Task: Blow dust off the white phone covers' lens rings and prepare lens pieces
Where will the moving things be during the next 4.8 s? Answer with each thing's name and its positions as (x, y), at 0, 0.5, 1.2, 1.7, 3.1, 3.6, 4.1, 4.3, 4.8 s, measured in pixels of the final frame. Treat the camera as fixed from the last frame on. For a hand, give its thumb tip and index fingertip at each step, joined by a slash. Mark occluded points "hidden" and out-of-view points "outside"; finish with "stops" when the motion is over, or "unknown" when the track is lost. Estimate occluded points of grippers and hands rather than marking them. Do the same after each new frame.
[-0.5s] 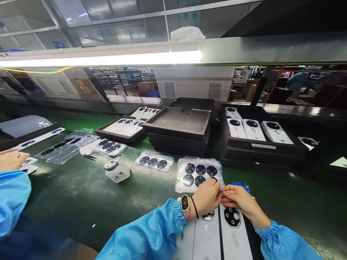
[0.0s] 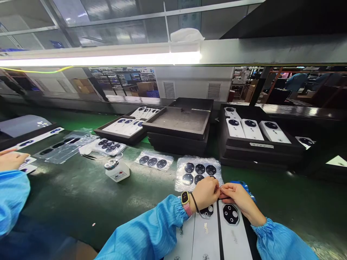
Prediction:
left hand: (219, 189)/(216, 190) (218, 189)/(216, 191) (218, 187)/(215, 190) (218, 188)/(216, 189) (205, 173)/(202, 172) (208, 173)/(206, 174) (210, 177)/(211, 174) (205, 170)/(204, 170) (207, 171)/(211, 166)
right hand: (214, 188)/(218, 191) (213, 188)/(217, 191) (212, 188)/(217, 191) (213, 187)/(217, 191) (226, 194)/(225, 199) unknown

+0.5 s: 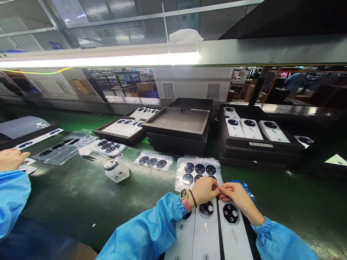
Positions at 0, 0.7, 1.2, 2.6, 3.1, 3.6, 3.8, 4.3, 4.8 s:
left hand: (218, 188)/(215, 191) (218, 187)/(215, 190) (218, 188)/(216, 189) (205, 173)/(202, 172) (208, 173)/(206, 174) (210, 177)/(211, 174) (205, 170)/(204, 170) (207, 171)/(211, 166) (188, 163)/(188, 160)
right hand: (213, 187)/(217, 191) (212, 188)/(217, 191) (213, 187)/(217, 190) (226, 193)/(225, 198) unknown

